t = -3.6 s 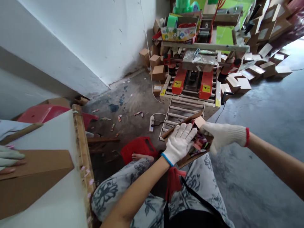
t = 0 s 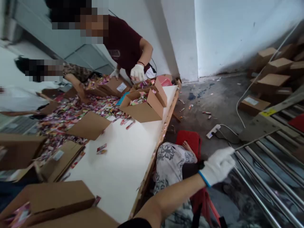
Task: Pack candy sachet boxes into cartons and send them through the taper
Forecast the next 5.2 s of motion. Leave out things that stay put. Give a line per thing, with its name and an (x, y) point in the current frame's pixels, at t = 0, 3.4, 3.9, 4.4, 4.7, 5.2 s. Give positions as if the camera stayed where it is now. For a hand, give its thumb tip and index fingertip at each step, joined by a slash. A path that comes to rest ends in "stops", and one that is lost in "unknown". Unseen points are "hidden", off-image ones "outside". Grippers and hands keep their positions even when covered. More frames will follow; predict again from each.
brown carton of candy sachets: (143, 104) outside (295, 191) (297, 190) outside outside
left hand: (234, 161)/(233, 149) (271, 171)/(264, 152) (281, 188)/(252, 146) (284, 190)/(258, 147) (285, 189)/(259, 146) (295, 218)/(286, 191)

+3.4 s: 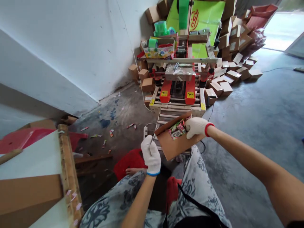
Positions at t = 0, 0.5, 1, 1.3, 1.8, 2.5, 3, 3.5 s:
brown carton of candy sachets: (180, 136) (177, 136) (177, 136) (179, 141) (187, 137) (184, 130) (175, 120) (165, 110)
left hand: (161, 140)/(155, 132) (172, 142)/(153, 132) (172, 142)/(154, 131) (171, 141)/(153, 130) (181, 150)/(174, 141) (181, 142)/(181, 134) (160, 152)/(162, 148) (109, 197)/(114, 187)
right hand: (188, 137)/(191, 132) (176, 128)/(182, 126) unknown

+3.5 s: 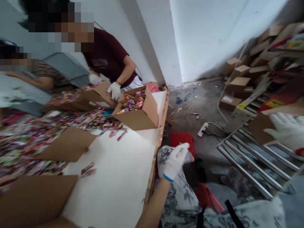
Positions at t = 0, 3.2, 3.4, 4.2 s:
brown carton of candy sachets: (137, 109) (262, 157) (272, 160) (261, 153)
right hand: (259, 126)/(261, 115) outside outside (269, 159)/(277, 157)

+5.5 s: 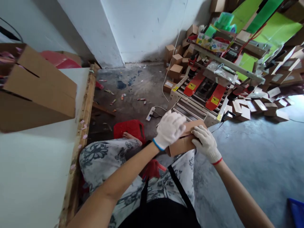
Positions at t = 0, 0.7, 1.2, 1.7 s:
brown carton of candy sachets: (185, 137) (190, 128) (197, 107) (203, 92)
left hand: (184, 130)/(185, 121) (187, 129)/(179, 118) (172, 129)/(170, 126) (157, 139)/(157, 138)
right hand: (192, 140)/(191, 132) (178, 152)/(186, 133) (191, 119)/(196, 105) (176, 124)/(174, 121)

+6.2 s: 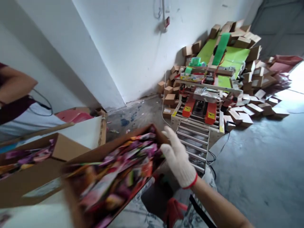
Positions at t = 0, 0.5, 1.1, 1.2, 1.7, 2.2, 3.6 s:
brown carton of candy sachets: (114, 177) (198, 141) (194, 142) (194, 142) (195, 145) (201, 146) (202, 146)
right hand: (163, 146)/(167, 128) (210, 132)/(213, 124) (204, 132)/(207, 136) (202, 129)/(205, 132) (202, 126)/(203, 128) (213, 127)/(211, 124) (208, 137)/(209, 131)

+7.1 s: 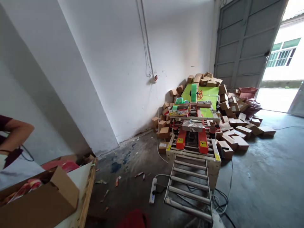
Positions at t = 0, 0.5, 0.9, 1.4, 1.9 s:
brown carton of candy sachets: hidden (160, 187) (193, 180) (192, 184) (194, 184)

